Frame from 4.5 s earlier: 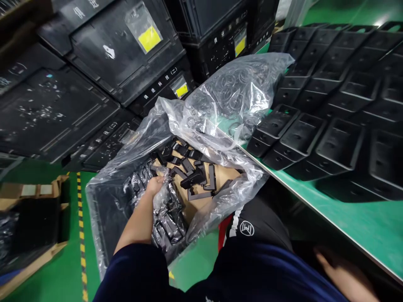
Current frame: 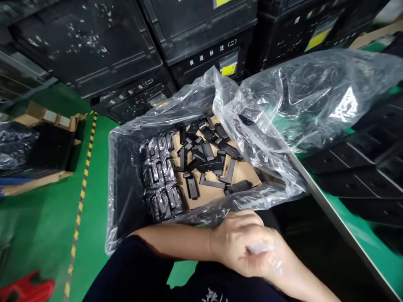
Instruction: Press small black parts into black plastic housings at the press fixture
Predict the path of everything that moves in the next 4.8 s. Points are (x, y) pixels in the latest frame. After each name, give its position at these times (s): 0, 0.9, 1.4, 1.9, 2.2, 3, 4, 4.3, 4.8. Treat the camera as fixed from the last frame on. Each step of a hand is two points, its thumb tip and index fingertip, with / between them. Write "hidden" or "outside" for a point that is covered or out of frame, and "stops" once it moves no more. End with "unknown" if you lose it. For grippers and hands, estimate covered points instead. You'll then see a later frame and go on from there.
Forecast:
crumpled clear plastic wrap: (264, 253) (292, 256) (293, 260) (294, 262) (293, 261) (294, 264) (294, 265) (296, 264) (299, 266)
bunch of small clear plastic bags: (174, 198) (174, 198) (175, 194) (175, 191) (175, 193) (177, 184) (215, 171) (203, 167) (219, 171)
left hand: (276, 263)/(274, 251) (180, 184)/(170, 176) (174, 181)/(170, 179) (172, 181)/(175, 181) (176, 185)/(179, 186) (175, 173)/(174, 175) (196, 153)/(195, 155) (190, 142)/(188, 146) (218, 181)/(218, 183)
right hand: (243, 248)/(234, 246) (274, 249)/(274, 244) (281, 252)/(274, 247) (281, 254)/(274, 244) (280, 251)/(272, 241) (279, 255)/(273, 244) (283, 256)/(278, 250) (285, 256)/(279, 251) (288, 258)/(282, 253)

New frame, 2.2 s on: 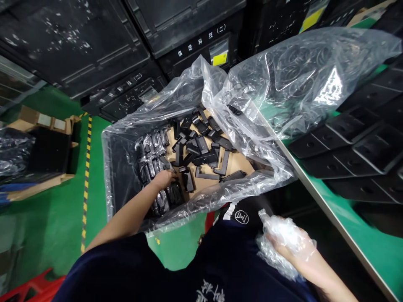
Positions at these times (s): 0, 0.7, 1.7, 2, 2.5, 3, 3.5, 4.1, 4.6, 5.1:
crumpled clear plastic wrap: (282, 241) (284, 244) (284, 245) (286, 244) (288, 245) (285, 242) (288, 241) (281, 235) (276, 230) (274, 228)
bunch of small clear plastic bags: (173, 186) (171, 177) (205, 162) (191, 159) (213, 162) (214, 166) (220, 166) (157, 171) (154, 176) (154, 169)
left hand: (174, 180)/(177, 180) (171, 167)/(170, 170) (188, 146)/(188, 148) (181, 136)/(180, 139) (214, 172)/(214, 174) (214, 165)/(214, 162) (219, 159)/(216, 163) (156, 157)/(154, 158) (156, 159)/(155, 158) (150, 153)/(151, 154)
right hand: (270, 233)/(264, 224) (269, 236)/(265, 227) (274, 237)/(270, 232) (275, 237)/(271, 233) (278, 238)/(274, 235) (275, 236)/(273, 234) (277, 234)/(272, 228) (269, 228)/(267, 225) (264, 225)/(264, 224) (262, 224)/(265, 227)

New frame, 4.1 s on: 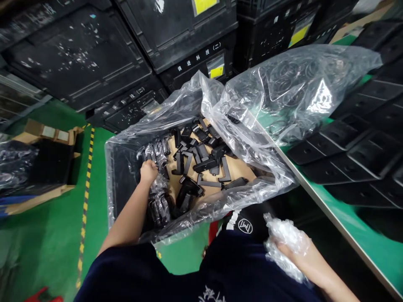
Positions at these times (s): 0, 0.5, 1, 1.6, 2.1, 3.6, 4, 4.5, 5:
crumpled clear plastic wrap: (286, 244) (281, 239) (279, 237) (275, 237) (277, 239) (284, 240) stops
bunch of small clear plastic bags: (159, 180) (155, 186) (155, 180) (159, 177) (183, 155) (158, 197) (165, 182) (169, 170) (155, 212)
left hand: (157, 166)/(155, 168) (157, 168)/(156, 167) (151, 162)/(151, 163) (166, 158)/(167, 160) (181, 146)/(181, 147) (163, 180)/(161, 179) (160, 168)/(160, 170) (166, 154)/(165, 156) (164, 194)/(162, 189)
right hand: (273, 237)/(271, 234) (268, 234)/(268, 233) (266, 233)/(270, 236) (265, 233)/(266, 234) (267, 236)/(267, 235) (272, 237)/(270, 231) stops

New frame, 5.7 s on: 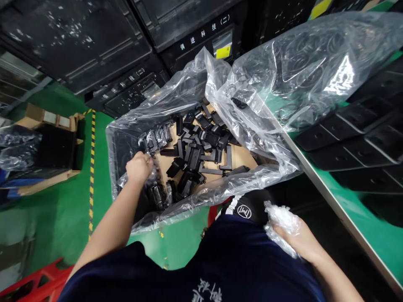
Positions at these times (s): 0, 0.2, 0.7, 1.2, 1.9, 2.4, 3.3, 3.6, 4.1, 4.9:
crumpled clear plastic wrap: (282, 224) (283, 224) (285, 225) (282, 224) (282, 225) (279, 222) (278, 221) (282, 223) (277, 218) (271, 214)
bunch of small clear plastic bags: (137, 174) (158, 203) (160, 203) (169, 171) (154, 169) (151, 164) (168, 196) (183, 179) (149, 164) (157, 166)
left hand: (153, 159)/(150, 163) (163, 196)/(164, 192) (169, 194)/(167, 197) (168, 142)/(161, 153) (176, 157)/(174, 158) (162, 141)/(156, 148) (180, 181)/(173, 187) (185, 167)/(178, 176) (155, 147)/(150, 150) (165, 148)/(165, 151)
right hand: (272, 223)/(271, 219) (272, 223)/(270, 220) (273, 224)/(273, 221) (273, 223)/(269, 216) (277, 226)/(271, 217) (276, 225)/(270, 216) (273, 222)/(268, 215) (276, 223)/(269, 215) (272, 221)/(267, 217) (266, 215)/(267, 216)

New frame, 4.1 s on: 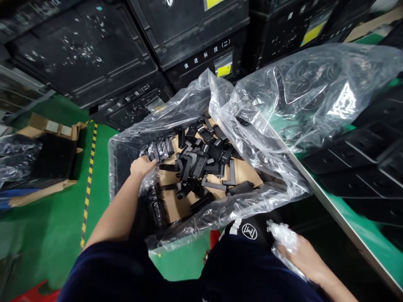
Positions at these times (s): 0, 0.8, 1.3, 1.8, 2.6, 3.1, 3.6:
crumpled clear plastic wrap: (284, 241) (278, 236) (275, 233) stops
bunch of small clear plastic bags: (149, 180) (156, 180) (159, 184) (157, 183) (157, 161) (166, 150) (165, 151)
left hand: (156, 161)/(150, 165) (165, 161)/(165, 164) (157, 169)/(156, 169) (164, 165)/(158, 164) (150, 152)/(150, 156) (165, 140)/(162, 141) (165, 142)/(163, 145)
right hand: (280, 244)/(274, 238) (273, 237)/(273, 238) stops

